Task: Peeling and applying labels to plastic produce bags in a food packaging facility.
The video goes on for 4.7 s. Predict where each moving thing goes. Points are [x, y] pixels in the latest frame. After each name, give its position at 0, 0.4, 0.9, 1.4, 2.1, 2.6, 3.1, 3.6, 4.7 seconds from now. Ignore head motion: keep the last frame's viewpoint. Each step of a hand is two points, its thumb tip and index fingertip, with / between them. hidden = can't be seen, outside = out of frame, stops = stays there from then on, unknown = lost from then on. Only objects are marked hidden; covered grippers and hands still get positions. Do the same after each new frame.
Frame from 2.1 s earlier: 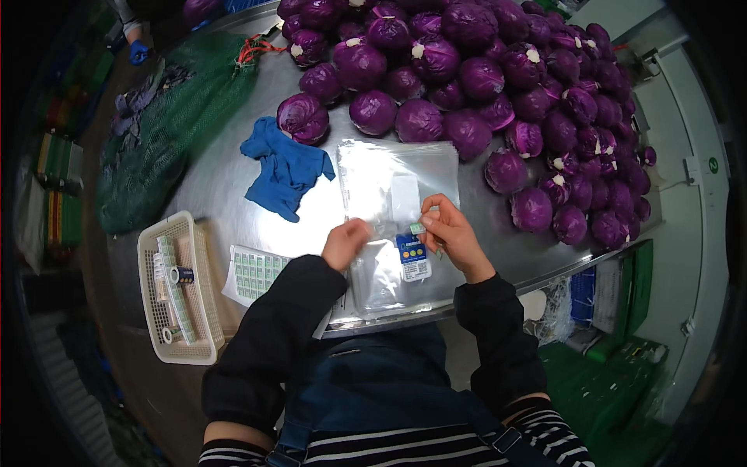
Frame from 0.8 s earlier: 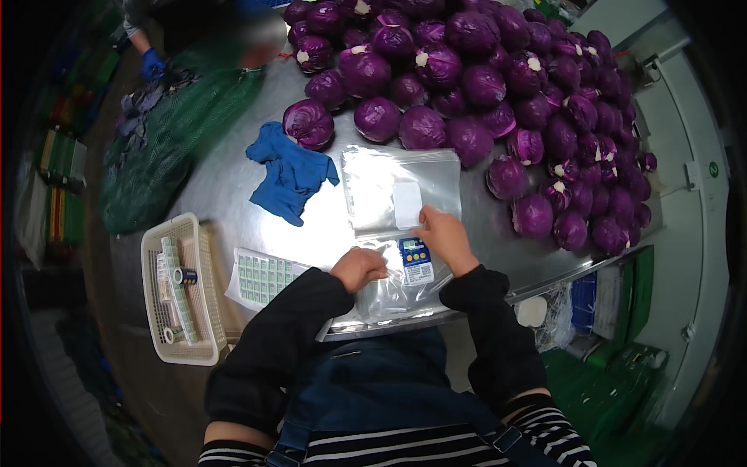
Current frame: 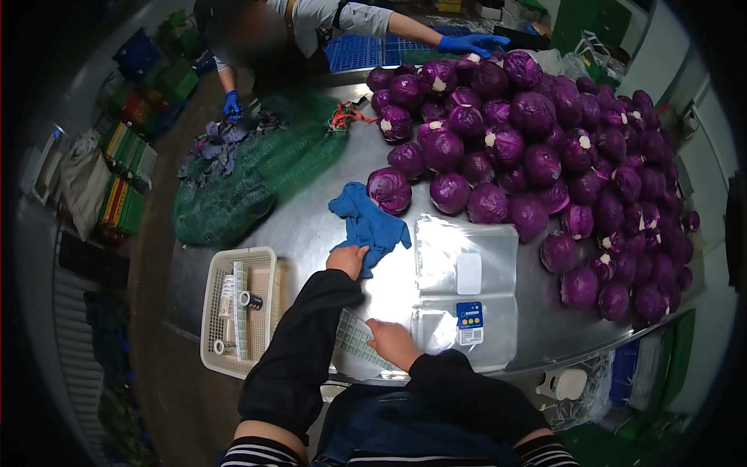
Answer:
sheet of green labels: [362, 341] [378, 328] [379, 327] [383, 323] [381, 332] [357, 305] stops
strip of green labels: hidden hidden hidden hidden hidden [470, 320] [481, 319] [464, 305] [469, 296]
left hand: [365, 249]/[355, 254] [339, 292]/[348, 274] [340, 284]/[338, 288] [353, 279]/[352, 282] [362, 277]/[356, 278] [403, 312]/[403, 301] [435, 312]/[434, 313] [435, 346]/[438, 334] [410, 260]/[414, 267]
right hand: [369, 343]/[371, 325] [411, 339]/[408, 323] [415, 333]/[425, 333] [417, 318]/[425, 305] [393, 308]/[402, 302] [472, 302]/[476, 307] [479, 311]/[480, 313] [472, 298]/[480, 294] [473, 301]/[479, 292]

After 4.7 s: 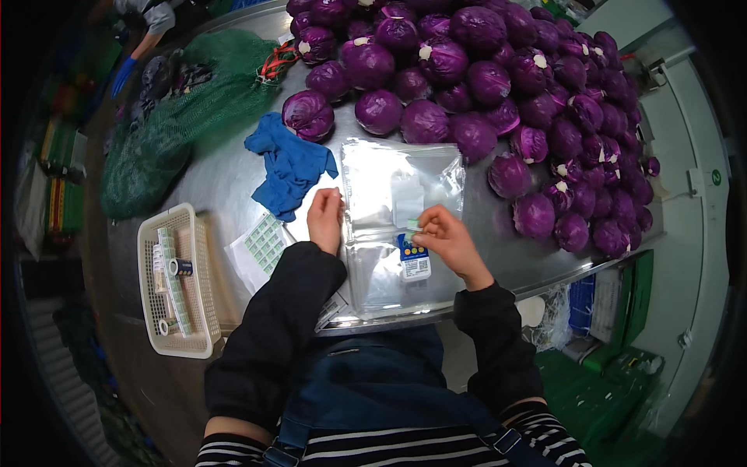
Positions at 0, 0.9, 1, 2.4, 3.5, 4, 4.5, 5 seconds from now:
sheet of green labels: [266, 249] [266, 249] [266, 249] [308, 287] [290, 266] stops
blue cloth: [288, 165] [288, 165] [288, 165] [288, 165] [288, 165] [288, 165] [288, 165] [297, 148]
clear plastic bags with blue label: [399, 257] [407, 260] [407, 260] [407, 257] [407, 257] [408, 253] [411, 266] [391, 247]
left hand: [340, 194]/[346, 201] [383, 264]/[379, 252] [383, 274]/[381, 262] [286, 240]/[283, 236] [367, 273]/[369, 261] [341, 203]/[347, 212] [390, 277]/[388, 271] [301, 177]/[288, 164]
right hand: [416, 235]/[423, 225] [405, 237]/[409, 225] [405, 236]/[410, 223] [321, 464]/outside [403, 239]/[411, 240] [417, 233]/[422, 236] [432, 238]/[440, 230] [361, 238]/[359, 221]

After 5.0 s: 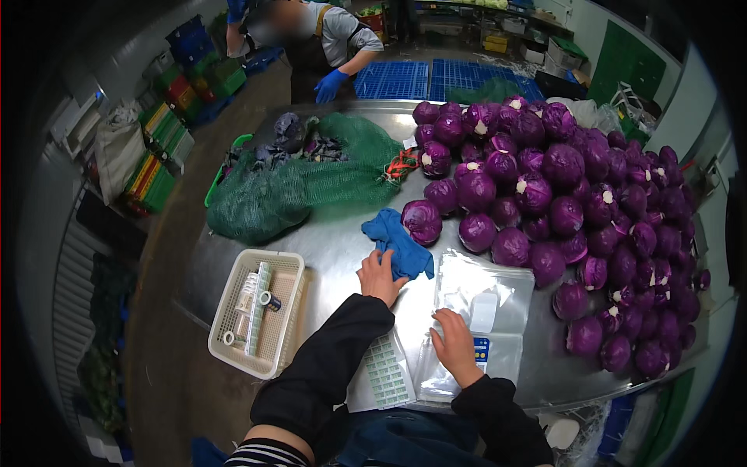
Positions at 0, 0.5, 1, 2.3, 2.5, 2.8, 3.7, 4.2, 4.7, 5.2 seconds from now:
sheet of green labels: [384, 369] [384, 369] [365, 358] [383, 344] [394, 345] [403, 346] [400, 363] [406, 373] [355, 353] [372, 312]
blue cloth: [399, 245] [388, 250] [384, 247] [390, 255] stops
left hand: [395, 269]/[387, 256] [385, 273]/[384, 267] [390, 366]/[401, 360] [373, 336]/[373, 324] [369, 337]/[364, 328] [378, 339]/[373, 332] [390, 338]/[388, 332] [392, 342]/[393, 335] [360, 325]/[362, 324] [436, 370]/[437, 361]
right hand: [433, 331]/[436, 316] [391, 277]/[397, 270] [387, 277]/[389, 258] [422, 342]/[432, 314] [424, 336]/[430, 322] [432, 340]/[438, 338] [429, 354]/[440, 327] [419, 357]/[432, 351] [476, 338]/[474, 340] [473, 341]/[480, 344]

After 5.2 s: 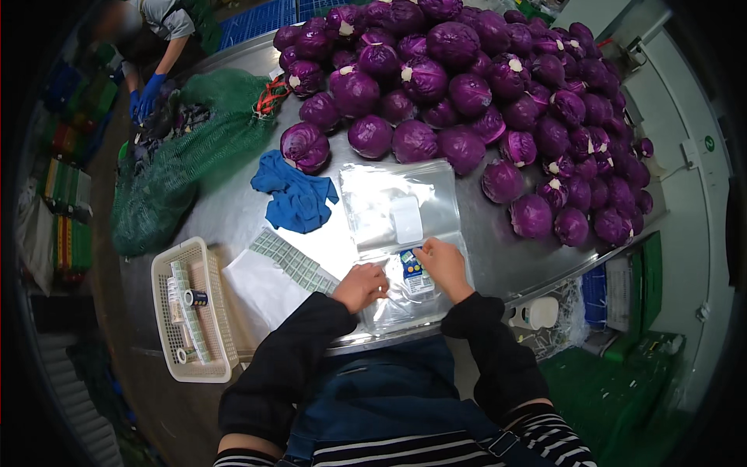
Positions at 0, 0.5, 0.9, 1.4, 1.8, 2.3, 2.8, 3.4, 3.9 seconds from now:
sheet of green labels: [280, 274] [280, 274] [280, 274] [280, 274] [280, 274] [280, 274] [280, 274] [284, 283] [262, 305]
left hand: [388, 295]/[386, 286] [384, 281]/[382, 275] [352, 239]/[355, 242] [387, 281]/[382, 280] [387, 294]/[383, 280] [347, 231]/[351, 236] [383, 277]/[378, 276] [261, 246]/[244, 231] [247, 292]/[234, 253]
right hand: [416, 252]/[426, 254] [407, 252]/[415, 249] [415, 254]/[422, 246] [420, 246]/[425, 235] [408, 253]/[409, 242] [414, 239]/[418, 238] [425, 234]/[430, 226] [343, 272]/[349, 245] [327, 297]/[331, 286]

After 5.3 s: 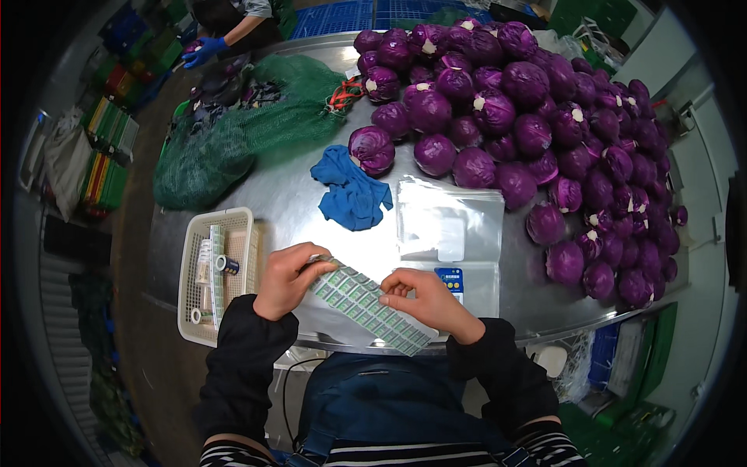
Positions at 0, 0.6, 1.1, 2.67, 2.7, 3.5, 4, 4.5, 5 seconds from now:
sheet of green labels: [366, 307] [364, 307] [347, 301] [320, 262] stops
strip of green labels: hidden hidden [401, 286] [459, 273] [459, 271] [445, 272] [464, 279] hidden hidden
left hand: [330, 267]/[327, 258] [336, 262]/[332, 254] [334, 245]/[329, 240] [409, 266]/[407, 270] [400, 248]/[400, 254] [402, 247]/[401, 249] [414, 277]/[410, 276] [412, 320]/[417, 308] [342, 215]/[341, 211]
right hand: [382, 303]/[385, 291] [370, 284]/[378, 269] [398, 273]/[400, 267] [458, 273]/[461, 264] [457, 274]/[461, 263] [443, 268]/[447, 260] [456, 255]/[459, 255] [447, 284]/[449, 275] [436, 275]/[444, 266]

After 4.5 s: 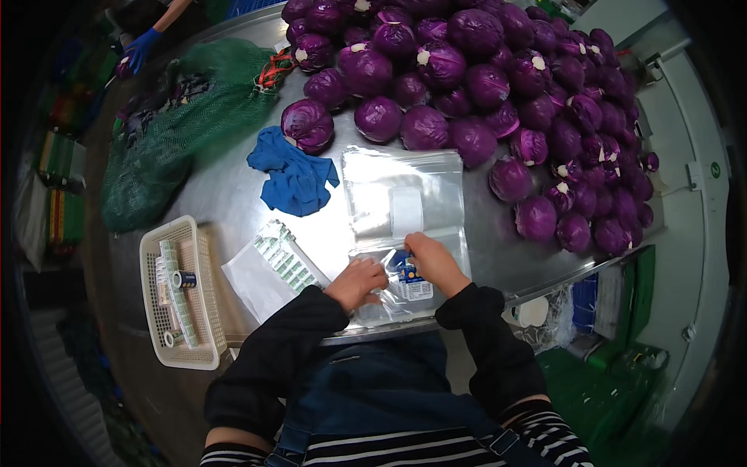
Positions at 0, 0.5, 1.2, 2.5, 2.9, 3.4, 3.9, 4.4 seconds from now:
sheet of green labels: [272, 267] [272, 267] [288, 294] [262, 288] [262, 288] [262, 288] [262, 288] [279, 307]
left hand: [381, 300]/[383, 287] [287, 203]/[285, 198] [271, 243]/[268, 215] [377, 278]/[375, 274] [381, 290]/[379, 281] [346, 225]/[347, 230] [367, 260]/[368, 261] [252, 251]/[251, 231]
right hand: [411, 257]/[412, 248] [396, 254]/[403, 243] [284, 236]/[292, 231] [413, 256]/[420, 258] [398, 256]/[406, 250] [405, 260]/[411, 253] [427, 237]/[440, 232] [350, 312]/[354, 289]

